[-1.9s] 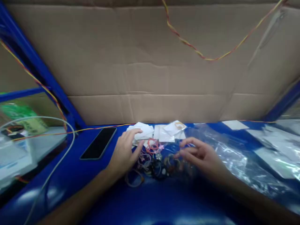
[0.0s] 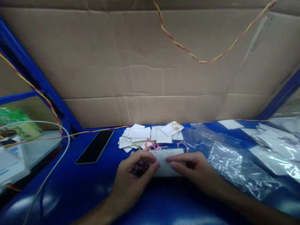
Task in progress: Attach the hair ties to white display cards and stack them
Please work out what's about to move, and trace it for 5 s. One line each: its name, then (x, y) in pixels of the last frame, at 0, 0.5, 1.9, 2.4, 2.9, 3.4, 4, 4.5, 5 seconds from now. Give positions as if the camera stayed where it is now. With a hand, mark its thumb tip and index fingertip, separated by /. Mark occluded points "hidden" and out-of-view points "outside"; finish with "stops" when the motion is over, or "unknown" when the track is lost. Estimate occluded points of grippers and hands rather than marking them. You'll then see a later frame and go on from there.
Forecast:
white display card: (166, 162) (176, 151) (175, 152) (173, 160) (168, 169) (168, 166) (157, 188) (157, 193) (157, 200)
small clear plastic sleeve: (164, 165) (161, 161) (168, 185) (168, 180) (166, 178) (166, 173) (157, 188) (157, 193) (157, 198)
left hand: (157, 163)/(155, 164) (153, 163)/(155, 165) (165, 173)/(165, 177) (165, 172)/(162, 183) (164, 170)/(158, 182) (164, 168)/(162, 177) (163, 165)/(161, 169) (163, 167)/(158, 168) (163, 166)/(158, 174)
right hand: (170, 166)/(164, 162) (180, 150)/(181, 128) (175, 159)/(175, 144) (176, 157)/(175, 139) (174, 159)/(168, 148) (175, 156)/(175, 145) (171, 193)/(164, 163) (170, 179)/(164, 168) (170, 182)/(162, 170)

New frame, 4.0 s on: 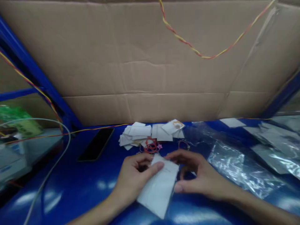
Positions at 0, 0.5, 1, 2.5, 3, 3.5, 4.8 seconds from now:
white display card: (158, 186) (158, 191) (158, 197) (158, 194) (158, 194) (158, 193) (162, 201)
small clear plastic sleeve: (158, 186) (158, 191) (158, 196) (158, 194) (158, 194) (158, 193) (162, 199)
brown hair tie with tan bead: (172, 164) (172, 164) (172, 164) (172, 164) (172, 164) hidden (183, 170)
left hand: (164, 163)/(162, 167) (164, 165)/(159, 166) (164, 164)/(159, 172) (163, 166)/(162, 167) (162, 165)/(161, 166) (162, 165)/(161, 166) (170, 175)/(166, 172)
right hand: (172, 191)/(165, 161) (171, 178)/(165, 165) (171, 180)/(163, 168) (181, 177)/(174, 161) (176, 173)/(168, 159) (178, 160)/(172, 160) (173, 167)/(170, 170)

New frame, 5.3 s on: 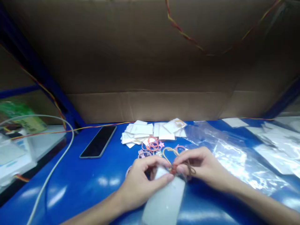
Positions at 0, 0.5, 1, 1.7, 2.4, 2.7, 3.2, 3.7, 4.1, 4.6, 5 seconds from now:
white display card: (164, 199) (161, 201) (159, 201) (156, 202) (160, 206) (161, 207) (160, 207) (160, 207) (161, 209) stops
small clear plastic sleeve: (164, 198) (161, 200) (159, 200) (156, 201) (160, 205) (161, 206) (160, 206) (160, 206) (161, 208) stops
brown hair tie with tan bead: (188, 170) (179, 172) (176, 173) (177, 167) (179, 173) (179, 176) (179, 177) (178, 177) (179, 179) stops
yellow hair tie with red charm: (171, 157) (168, 160) (170, 161) (172, 163) (175, 171) (177, 173) stops
left hand: (173, 176)/(170, 172) (172, 179)/(168, 175) (171, 181)/(166, 174) (169, 181)/(167, 175) (174, 188)/(170, 184) (172, 191)/(169, 185) (172, 191)/(169, 185) (172, 191)/(169, 186) (173, 192)/(169, 188) stops
right hand: (177, 171)/(173, 169) (174, 174)/(169, 174) (176, 169)/(171, 172) (176, 156)/(173, 165) (174, 178)/(171, 176) (175, 176)/(172, 174) (175, 171)/(172, 172) (172, 177)/(171, 179) (174, 184)/(172, 182) unknown

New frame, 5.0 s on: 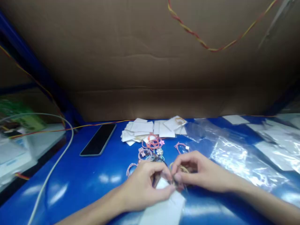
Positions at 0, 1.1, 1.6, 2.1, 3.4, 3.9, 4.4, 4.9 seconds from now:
white display card: (163, 206) (161, 208) (160, 214) (160, 212) (161, 196) (164, 198) stops
small clear plastic sleeve: (163, 205) (162, 206) (160, 212) (161, 210) (162, 194) (164, 195) stops
brown hair tie with tan bead: (180, 177) (181, 177) (182, 180) (182, 178) (179, 161) (180, 164) (181, 161) (179, 162)
yellow hair tie with red charm: (180, 172) (183, 174) (183, 176) (183, 174) (181, 153) (179, 156) stops
left hand: (173, 188)/(170, 186) (175, 193)/(173, 192) (175, 194)/(174, 194) (174, 192)/(173, 191) (171, 171)/(165, 166) (173, 172)/(163, 169) stops
right hand: (174, 181)/(174, 180) (176, 188)/(173, 183) (177, 190)/(174, 186) (175, 186)/(174, 184) (176, 167)/(171, 162) (179, 167)/(179, 176) (177, 169)/(174, 161) (175, 171)/(171, 164)

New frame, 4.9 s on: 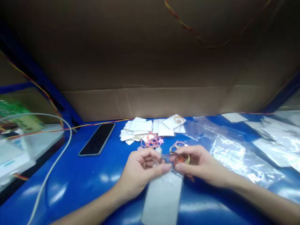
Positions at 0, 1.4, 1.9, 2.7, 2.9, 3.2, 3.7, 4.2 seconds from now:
white display card: (163, 197) (162, 195) (160, 200) (157, 198) (157, 198) (157, 195) (153, 190) (158, 190)
small clear plastic sleeve: (163, 194) (163, 193) (161, 197) (158, 196) (158, 195) (158, 193) (154, 188) (159, 188)
brown hair tie with tan bead: (177, 160) (180, 157) (181, 168) (177, 167) (169, 174) (172, 168) (170, 164) (171, 163)
yellow hair tie with red charm: (179, 155) (180, 156) (179, 160) (176, 158) (178, 162) (177, 157) (174, 146) (168, 149)
left hand: (172, 168)/(161, 166) (171, 175)/(164, 163) (173, 173)/(164, 168) (172, 167)/(168, 165) (171, 165)/(166, 165) (174, 175)/(166, 163) (170, 169)/(160, 161) (171, 168)/(161, 160)
right hand: (174, 169)/(169, 163) (175, 166)/(172, 168) (177, 176)/(188, 185) (172, 175)/(177, 183) (174, 179)/(168, 189) (176, 166)/(171, 163) (178, 147)/(174, 149) (174, 172)/(170, 165)

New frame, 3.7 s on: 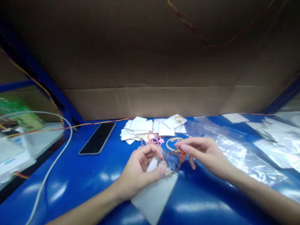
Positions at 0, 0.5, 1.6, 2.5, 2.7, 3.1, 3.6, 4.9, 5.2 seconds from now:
white display card: (154, 190) (159, 190) (168, 186) (173, 181) (171, 182) (170, 173) (170, 173) (165, 135) (165, 135)
small clear plastic sleeve: (155, 188) (160, 188) (168, 185) (173, 179) (171, 180) (170, 173) (170, 173) (165, 135) (165, 135)
brown hair tie with tan bead: (172, 164) (172, 163) (172, 174) (172, 169) (171, 170) (171, 166) (171, 166) (161, 132) (161, 132)
yellow hair tie with red charm: (176, 146) (170, 149) stops
left hand: (171, 169)/(161, 161) (172, 168)/(162, 160) (169, 161)/(162, 155) (164, 153)/(157, 147) (165, 155)/(165, 154) (167, 156)/(167, 153) (168, 154)/(166, 157) (159, 151)/(157, 137) (161, 159)/(167, 154)
right hand: (180, 147)/(175, 149) (175, 172)/(171, 165) (174, 175)/(170, 164) (178, 155)/(170, 148) (177, 159)/(167, 150) (176, 157)/(169, 149) (176, 157)/(181, 160) (182, 146)/(176, 130) (188, 144)/(180, 139)

